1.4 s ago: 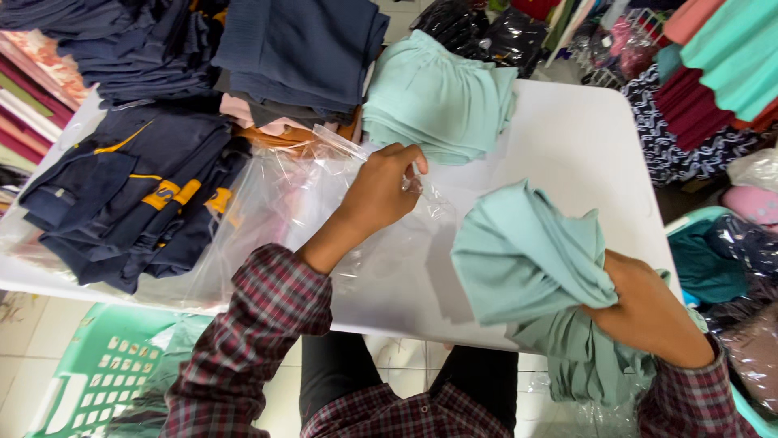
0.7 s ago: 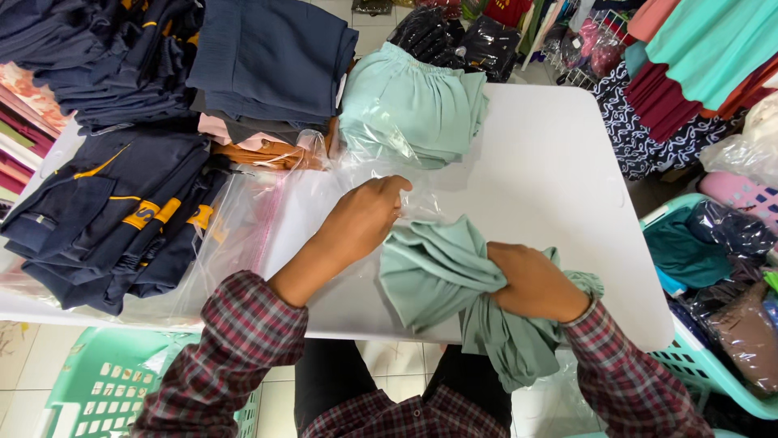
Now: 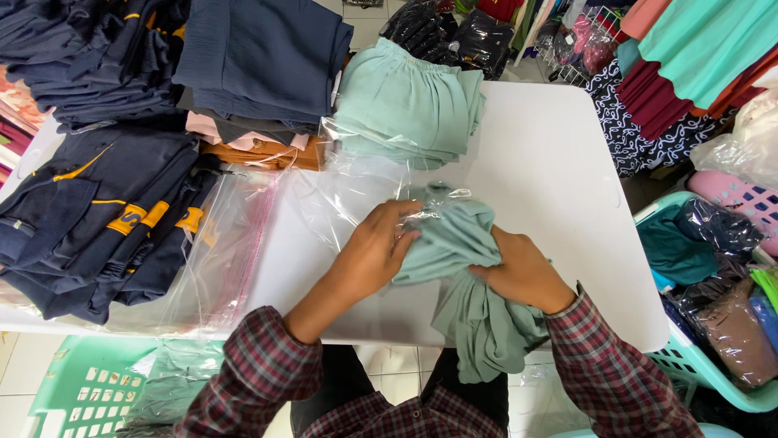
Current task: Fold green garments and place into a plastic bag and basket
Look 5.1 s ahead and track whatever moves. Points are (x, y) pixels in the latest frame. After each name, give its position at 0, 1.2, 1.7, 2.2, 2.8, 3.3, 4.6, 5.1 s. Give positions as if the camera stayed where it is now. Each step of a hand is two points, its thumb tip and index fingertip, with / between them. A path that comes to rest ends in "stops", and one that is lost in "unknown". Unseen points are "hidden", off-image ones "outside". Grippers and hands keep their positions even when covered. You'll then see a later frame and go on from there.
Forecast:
mint green garment set: (468, 270) (431, 243) (426, 236) (410, 236) (413, 228) (448, 223) (442, 236) (435, 235)
clear plastic bag: (383, 189) (410, 203) (404, 215) (393, 218) (400, 220) (452, 208) (445, 219) (435, 224)
left hand: (415, 232)/(421, 208) (389, 280)/(389, 261) (401, 297)/(394, 284) (396, 313)/(414, 314) (402, 312)/(409, 307) (386, 296)/(402, 262) (428, 305)/(432, 301) (412, 315)/(416, 310)
right hand: (471, 266)/(466, 235) (438, 248)/(455, 217) (428, 234)/(443, 192) (406, 228)/(410, 204) (423, 224)/(423, 197) (453, 217)/(466, 183) (478, 232)/(456, 216) (440, 285)/(426, 246)

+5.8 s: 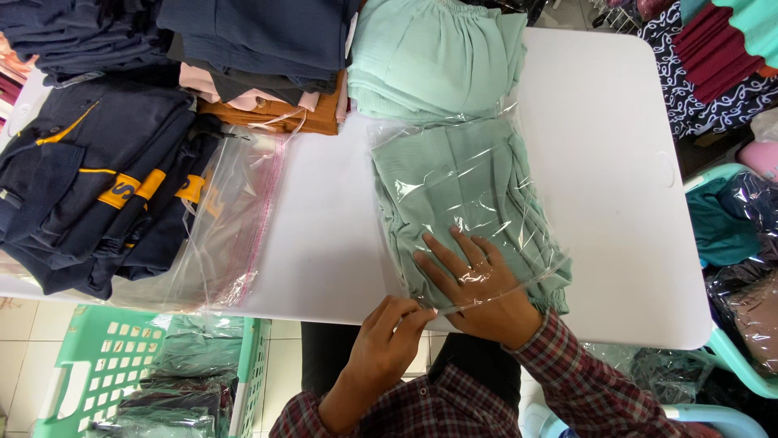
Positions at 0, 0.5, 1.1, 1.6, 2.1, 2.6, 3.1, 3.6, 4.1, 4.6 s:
mint green garment set: (468, 213) (466, 212) (460, 203) (460, 198) (452, 200) (453, 199) (450, 209) stops
clear plastic bag: (466, 209) (466, 210) (460, 203) (461, 195) (454, 198) (455, 197) (454, 206) stops
left hand: (424, 310)/(430, 312) (434, 318)/(433, 325) (528, 321)/(554, 308) (527, 254)/(537, 247) (517, 234)/(521, 214) (549, 248)/(536, 214) (511, 300)/(515, 259) (508, 283)/(506, 241) (510, 294)/(543, 274) (511, 283)/(501, 245)
right hand: (424, 297)/(417, 253) (417, 305)/(429, 241) (566, 263)/(561, 238) (560, 252)/(568, 250) (561, 241)/(565, 241) (562, 252)/(567, 251) (550, 286)/(564, 299) (546, 283)/(557, 296) (547, 286)/(556, 295) (552, 291)/(565, 285)

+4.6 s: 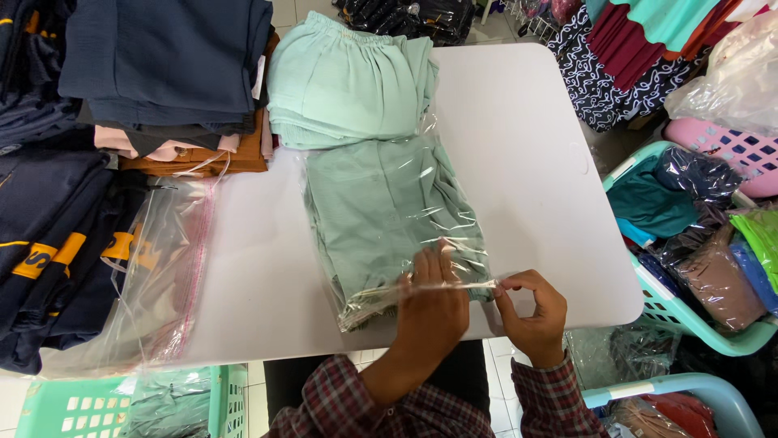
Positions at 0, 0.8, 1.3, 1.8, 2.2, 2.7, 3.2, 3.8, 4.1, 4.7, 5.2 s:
mint green garment set: (391, 225) (396, 219) (397, 222) (392, 224) (397, 226) (397, 224) (395, 220) (405, 196) (372, 196) (376, 216) (395, 271)
clear plastic bag: (394, 221) (398, 210) (398, 216) (392, 222) (397, 226) (399, 229) (395, 223) (405, 194) (372, 193) (375, 205) (391, 257)
left hand: (458, 287)/(443, 252) (481, 223)/(464, 188) (475, 239)/(458, 202) (442, 361)/(446, 327) (340, 326)/(348, 288) (356, 344)/(361, 344) (336, 286)/(364, 290) (293, 198)/(289, 162) (253, 162)/(261, 142) (271, 158)/(267, 144) (325, 219)/(316, 202)
right hand: (493, 289)/(502, 281) (492, 276)/(491, 269) (493, 284)/(486, 280) (451, 279)/(439, 241) (501, 297)/(483, 279) (496, 297)/(493, 300) (481, 261)/(468, 258) (515, 162)/(517, 143) (515, 122)/(495, 122) (481, 127)/(469, 109) (456, 154)/(448, 146)

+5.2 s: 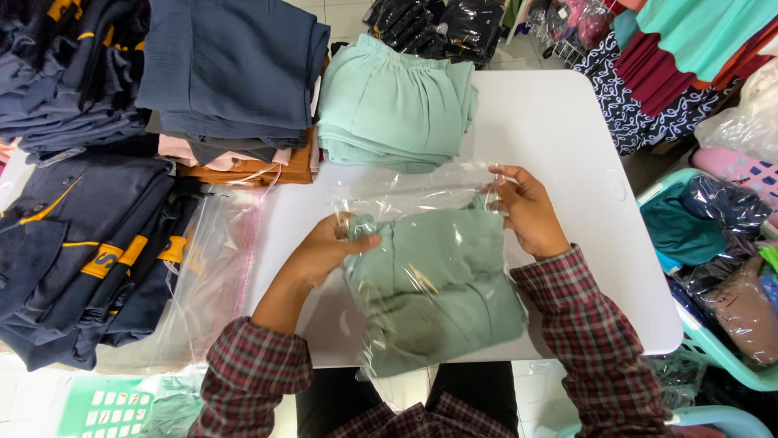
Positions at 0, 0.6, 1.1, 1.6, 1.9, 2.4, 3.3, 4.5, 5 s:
mint green garment set: (435, 288) (428, 278) (425, 268) (424, 266) (427, 264) (424, 287) (408, 291) (406, 287) (408, 297)
clear plastic bag: (432, 274) (426, 269) (424, 262) (424, 261) (427, 259) (424, 284) (408, 289) (406, 285) (408, 294)
left hand: (371, 234)/(358, 216) (433, 292)/(417, 239) (433, 324)/(416, 273) (427, 268)/(414, 227) (390, 244)/(334, 206) (381, 262)/(353, 228) (377, 301)/(380, 251) (385, 316)/(397, 270) (406, 327)/(393, 276)
right hand: (501, 177)/(492, 168) (456, 272)/(444, 237) (443, 306)/(432, 266) (438, 260)/(429, 227) (462, 244)/(466, 202) (465, 295)/(476, 254) (446, 214)/(430, 217) (420, 199)/(413, 187) (509, 185)/(499, 184)

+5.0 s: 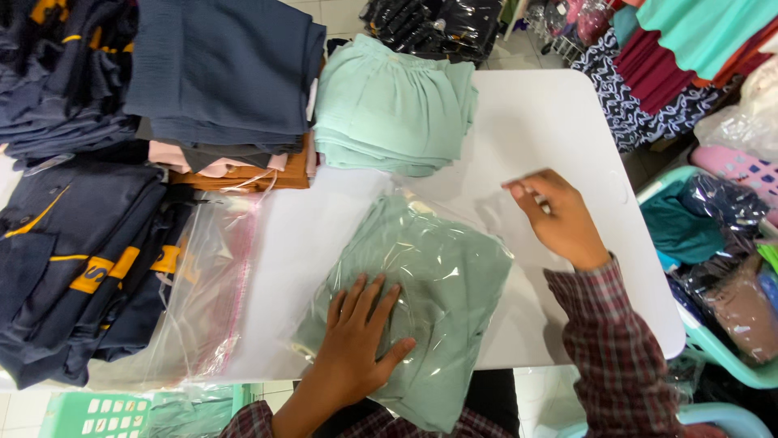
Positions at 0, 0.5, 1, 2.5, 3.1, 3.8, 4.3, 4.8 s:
left hand: (409, 338)/(395, 285) (372, 219)/(357, 204) (326, 209)/(327, 207) (482, 204)/(486, 201) (487, 203)/(488, 207) (490, 201)/(476, 199) (421, 155)/(426, 154) (388, 172)/(388, 176)
right hand: (513, 192)/(503, 190) (502, 224)/(504, 238) (467, 207)/(475, 203) (486, 207)/(480, 205) (490, 205)/(483, 205) stops

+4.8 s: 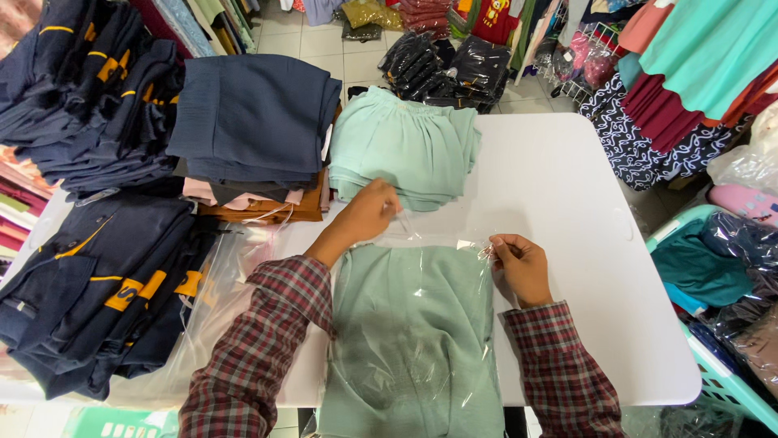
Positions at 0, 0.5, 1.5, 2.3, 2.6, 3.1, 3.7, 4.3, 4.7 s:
left hand: (395, 208)/(395, 211) (353, 219)/(358, 213) (276, 281)/(279, 260) (338, 234)/(330, 237) (349, 238)/(348, 236) (344, 233)/(349, 237) (345, 229)/(355, 235) (352, 227)/(355, 234) (347, 226)/(350, 227)

